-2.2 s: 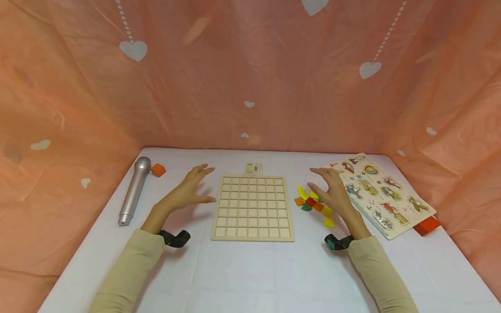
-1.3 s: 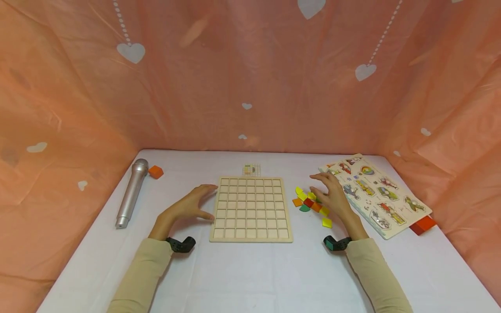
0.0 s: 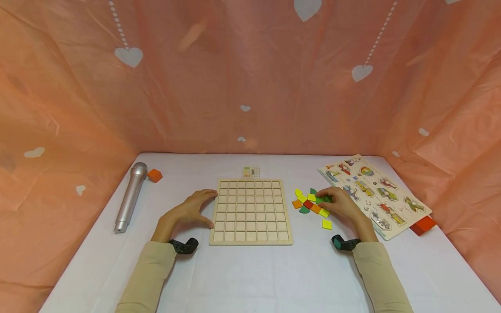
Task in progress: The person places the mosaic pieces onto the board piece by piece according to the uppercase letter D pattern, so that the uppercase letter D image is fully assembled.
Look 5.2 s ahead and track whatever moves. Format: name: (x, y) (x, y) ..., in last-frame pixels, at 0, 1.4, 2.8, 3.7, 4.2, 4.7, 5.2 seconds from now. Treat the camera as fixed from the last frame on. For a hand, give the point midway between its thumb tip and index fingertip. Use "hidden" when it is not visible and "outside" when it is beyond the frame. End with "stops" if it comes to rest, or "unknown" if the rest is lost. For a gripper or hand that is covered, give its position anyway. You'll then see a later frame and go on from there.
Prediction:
light green square tile: (319, 200) (259, 185) (232, 191) stops
right hand: (314, 200) (253, 185) (229, 191) (293, 184) (322, 190) (325, 198) (317, 193)

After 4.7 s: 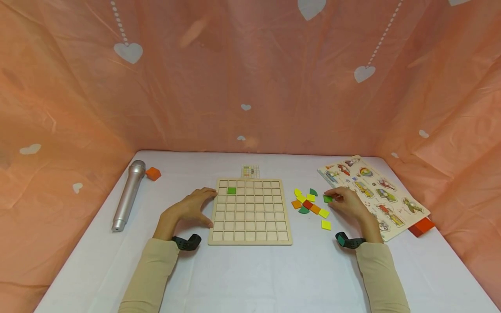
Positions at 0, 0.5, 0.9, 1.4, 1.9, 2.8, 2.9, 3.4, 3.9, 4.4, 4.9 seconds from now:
light green square tile: (328, 198) (322, 193) (286, 184) (249, 189) (241, 190) stops
yellow mosaic tile: (311, 197) (311, 197) (311, 197) (311, 197) (311, 197) (311, 197) (311, 197) (311, 197) (311, 197) (310, 197) (301, 191)
right hand: (324, 199) (317, 194) (283, 185) (245, 190) (236, 192) (240, 188) (245, 184) (292, 186) (309, 197) (307, 198) (297, 193)

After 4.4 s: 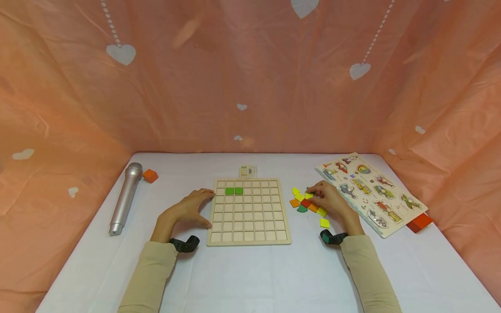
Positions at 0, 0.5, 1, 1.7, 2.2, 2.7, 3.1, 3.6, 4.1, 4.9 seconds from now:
yellow mosaic tile: (308, 196) (299, 190) (269, 182) (246, 191) stops
dark green quarter-circle tile: (311, 190) (311, 190) (311, 190) (311, 190) (311, 190) (311, 190) (311, 190) (311, 190) (311, 190) (290, 186)
right hand: (305, 196) (294, 192) (263, 183) (243, 191) (244, 191) (246, 191) (262, 184) (291, 184) (306, 190) (285, 188)

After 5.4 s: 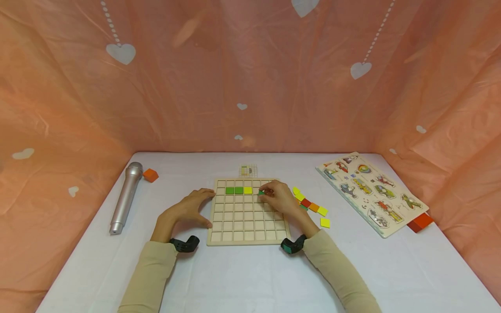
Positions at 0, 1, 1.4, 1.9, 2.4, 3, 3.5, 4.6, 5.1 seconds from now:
red square tile: (306, 203) (306, 203) (306, 203) (306, 203) (306, 203) (307, 199) (295, 187) (257, 205) (257, 207)
right hand: (257, 194) (252, 198) (257, 194) (287, 193) (301, 201) (303, 201) (290, 190) (254, 207) (255, 207)

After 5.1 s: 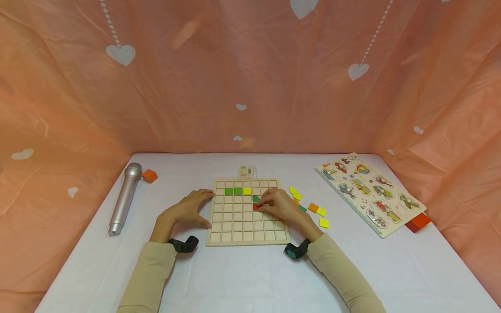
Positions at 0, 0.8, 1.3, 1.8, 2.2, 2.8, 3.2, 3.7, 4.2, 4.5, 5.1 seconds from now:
dark green quarter-circle tile: (303, 209) hidden hidden (302, 209) (293, 204) (260, 212) stops
right hand: (255, 208) (272, 194) (295, 207) (296, 211) (288, 207) (255, 215) (252, 215) (253, 214) (270, 199) (286, 191) (288, 190)

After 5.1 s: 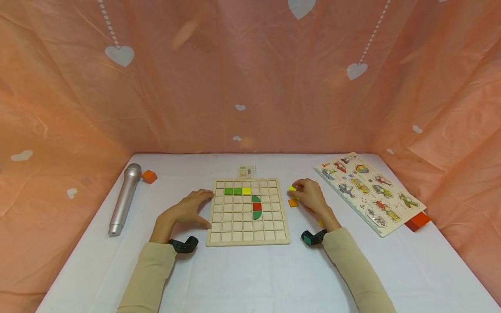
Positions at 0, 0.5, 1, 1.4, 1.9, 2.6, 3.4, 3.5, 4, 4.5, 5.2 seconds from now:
yellow quarter-circle tile: (292, 189) (287, 190) (259, 211) (249, 223) stops
orange square tile: (313, 207) (313, 207) (313, 207) (313, 207) (313, 207) (313, 207) (313, 207) (313, 207) (313, 207) (312, 207) (303, 199)
right hand: (288, 190) (283, 191) (255, 213) (245, 225) (244, 228) (246, 222) (281, 202) (285, 201) (302, 199) (307, 207) (298, 199)

